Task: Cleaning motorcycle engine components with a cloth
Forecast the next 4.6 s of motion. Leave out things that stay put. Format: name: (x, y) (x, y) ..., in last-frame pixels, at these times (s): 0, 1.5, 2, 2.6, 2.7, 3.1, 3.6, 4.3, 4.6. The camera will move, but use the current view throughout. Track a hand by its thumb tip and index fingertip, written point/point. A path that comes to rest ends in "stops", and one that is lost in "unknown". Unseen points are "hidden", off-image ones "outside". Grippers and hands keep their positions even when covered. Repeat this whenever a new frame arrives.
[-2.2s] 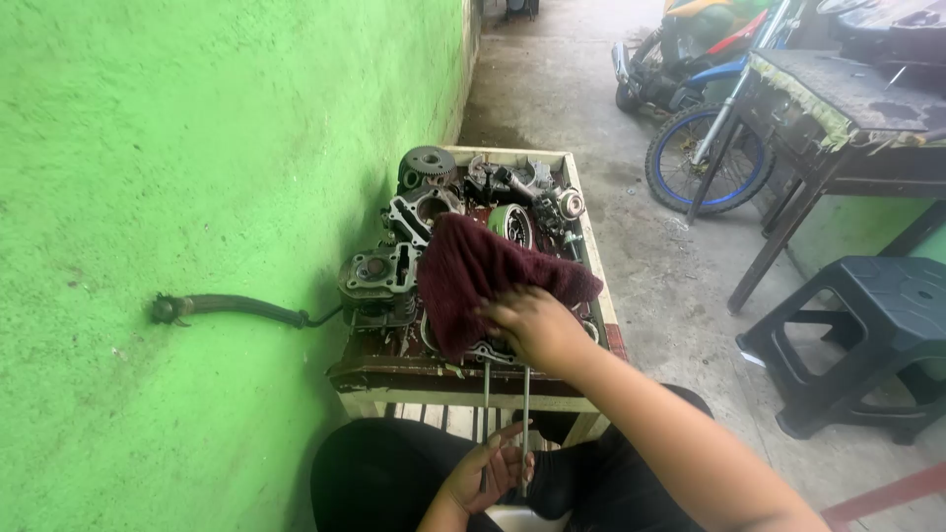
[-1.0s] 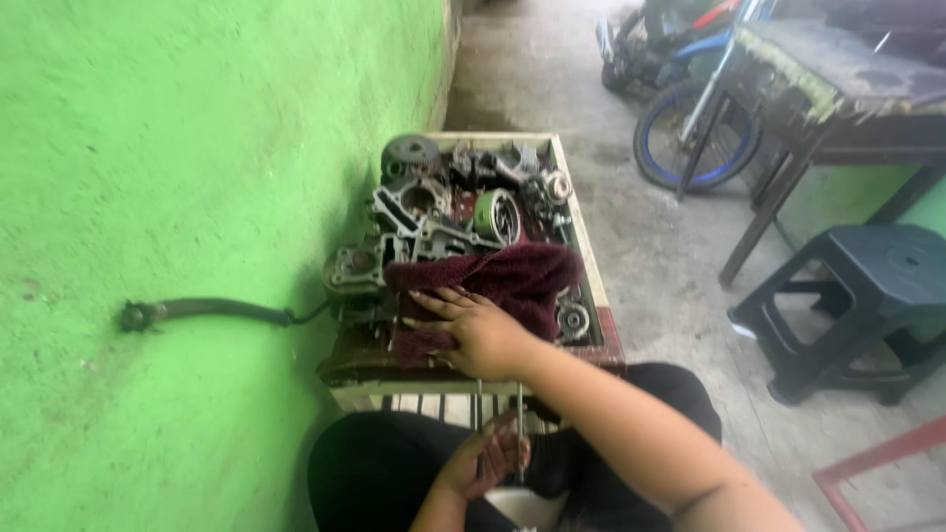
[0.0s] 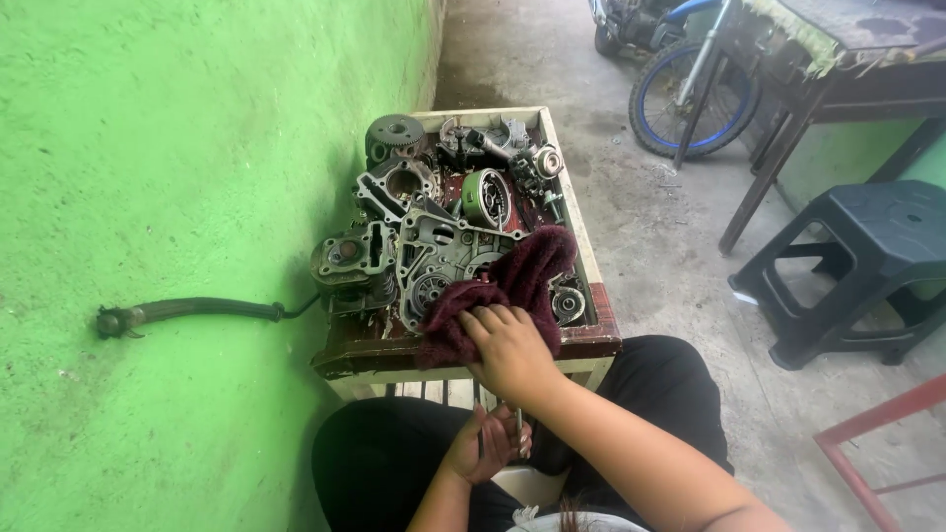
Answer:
maroon cleaning cloth: (500, 296) (522, 273) (504, 276) (516, 301) (519, 295) (497, 296) (526, 320) (516, 317) (554, 306)
right hand: (471, 358)/(465, 307) (455, 303)/(446, 256) (474, 277)/(461, 238) (465, 289)/(442, 258) (459, 290)/(441, 256) (505, 261)/(496, 216) (506, 334)/(505, 321) (488, 318)/(476, 283) (570, 268)/(550, 238)

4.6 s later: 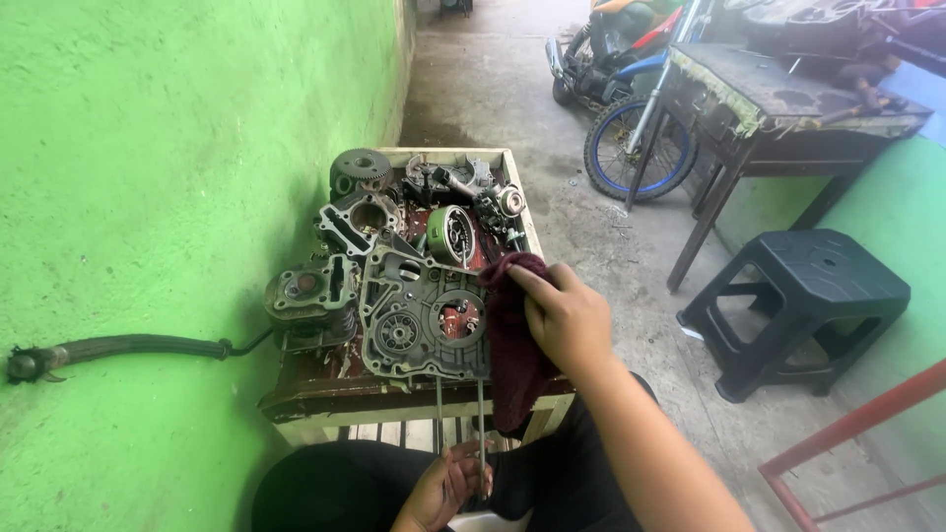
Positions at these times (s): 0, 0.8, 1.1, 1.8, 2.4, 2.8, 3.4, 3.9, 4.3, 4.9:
maroon cleaning cloth: (517, 332) (472, 339) (490, 365) (502, 376) (484, 341) (497, 366) (489, 349) (491, 341) stops
right hand: (534, 295)/(514, 265) (456, 359)/(443, 326) (470, 315)/(457, 279) (490, 321)/(469, 298) (467, 313)/(458, 279) (487, 310)/(472, 274) (465, 309)/(454, 271) (466, 316)/(465, 276) stops

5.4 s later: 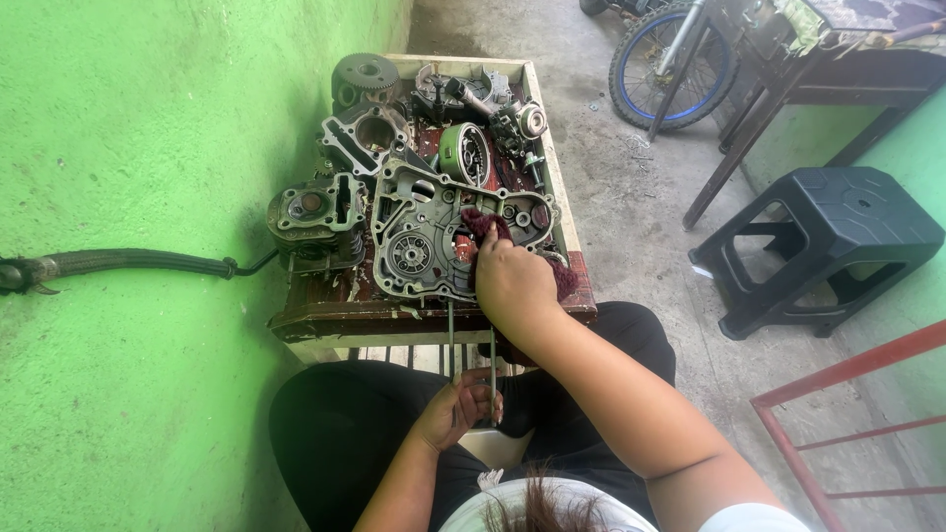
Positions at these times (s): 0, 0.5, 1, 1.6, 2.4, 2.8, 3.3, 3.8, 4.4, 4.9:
maroon cleaning cloth: (513, 276) (509, 294) (509, 293) (567, 286) (506, 291) (516, 315) (531, 338) (517, 303) (517, 282) (518, 290)
right hand: (496, 259)/(497, 220) (505, 275)/(504, 241) (504, 276)/(504, 243) (580, 232)/(577, 196) (498, 326)/(493, 292) (502, 271)/(493, 261) (503, 285)/(504, 274) (502, 237)/(492, 195) (511, 237)/(497, 196) (480, 241)/(460, 200)

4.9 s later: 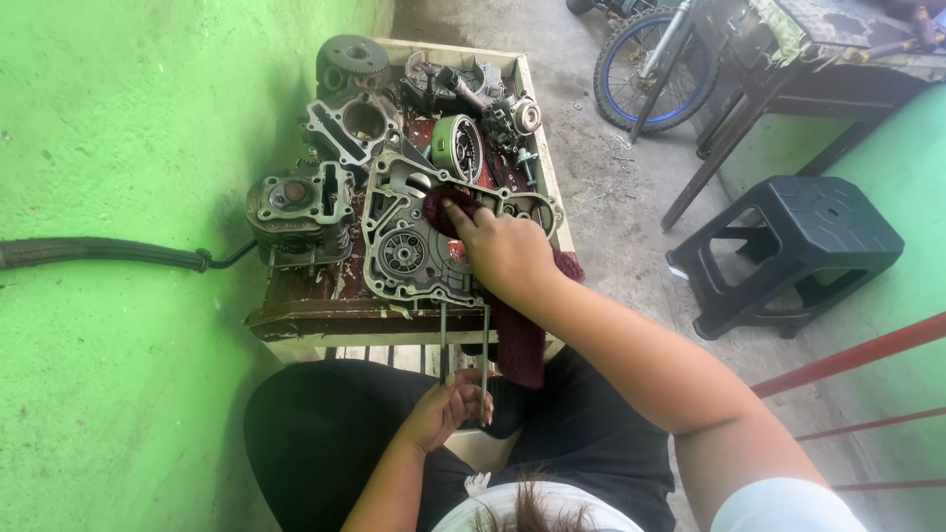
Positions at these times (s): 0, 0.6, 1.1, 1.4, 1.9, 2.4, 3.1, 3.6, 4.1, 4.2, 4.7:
maroon cleaning cloth: (510, 288) (488, 278) (523, 308) (504, 300) (585, 248) (519, 300) (515, 340) (512, 292) (531, 326) (512, 306) (545, 280)
right hand: (472, 236)/(452, 192) (460, 226)/(428, 197) (521, 250)/(521, 254) (515, 288)/(520, 279) (646, 218)/(639, 178) (525, 298)/(513, 270) (510, 308)/(518, 295) (532, 273)/(536, 242) (534, 272)/(531, 224) (501, 281)/(517, 248) (567, 242)/(578, 222)

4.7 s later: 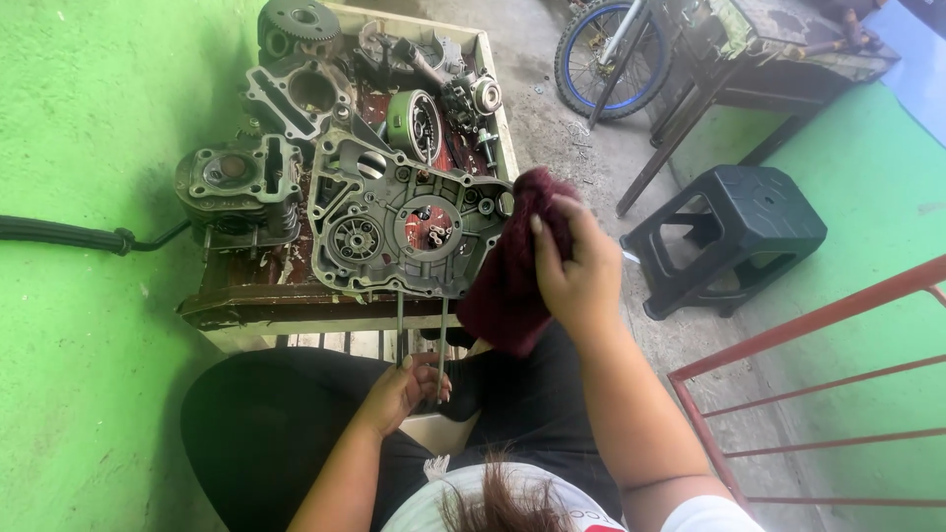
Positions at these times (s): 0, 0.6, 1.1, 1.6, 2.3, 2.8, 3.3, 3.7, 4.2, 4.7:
maroon cleaning cloth: (514, 266) (483, 276) (524, 290) (542, 298) (532, 254) (517, 284) (512, 160) (596, 183) (466, 200) (492, 226)
grey crankcase half with long studs: (406, 223) (406, 222) (410, 219) (408, 217) (389, 227) (393, 222) (393, 212) (394, 224) (397, 240) (397, 249)
left hand: (408, 358)/(440, 359) (407, 361)/(440, 359) (409, 360)/(445, 361) (410, 359)/(448, 359) (407, 357)/(441, 357) (401, 358)/(439, 358) (397, 355)/(438, 355) (399, 359)/(434, 359) (405, 359)/(426, 357) (442, 335)/(402, 330)
right hand: (538, 226)/(550, 205) (469, 243)/(490, 240) (518, 219)/(520, 201) (545, 209)/(541, 186) (531, 177)/(538, 156) (547, 248)/(546, 240) (524, 187)/(526, 163) (624, 211)/(628, 180) (506, 241)/(478, 174) (501, 233)/(521, 220)

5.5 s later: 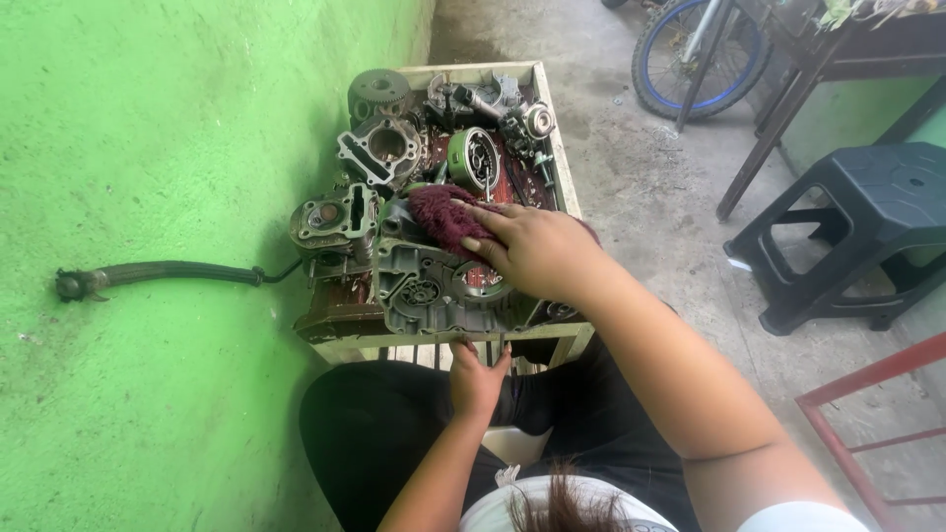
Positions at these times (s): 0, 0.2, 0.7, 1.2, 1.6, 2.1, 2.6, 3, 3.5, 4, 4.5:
maroon cleaning cloth: (455, 219) (463, 211) (561, 213) (629, 239) (582, 286) (575, 288) (597, 314) (569, 318) (575, 321) (542, 237) (576, 193)
grey crankcase half with long studs: (460, 275) (464, 265) (464, 261) (459, 261) stops
right hand: (465, 241)/(468, 209) (483, 221)/(481, 196) (566, 246)/(567, 219) (662, 229)/(668, 210) (569, 301)/(570, 300) (561, 312)/(579, 306) (596, 274)/(603, 270) (569, 306)/(561, 275) (587, 286)/(573, 267) (559, 276)/(543, 242) (569, 224)/(550, 202)

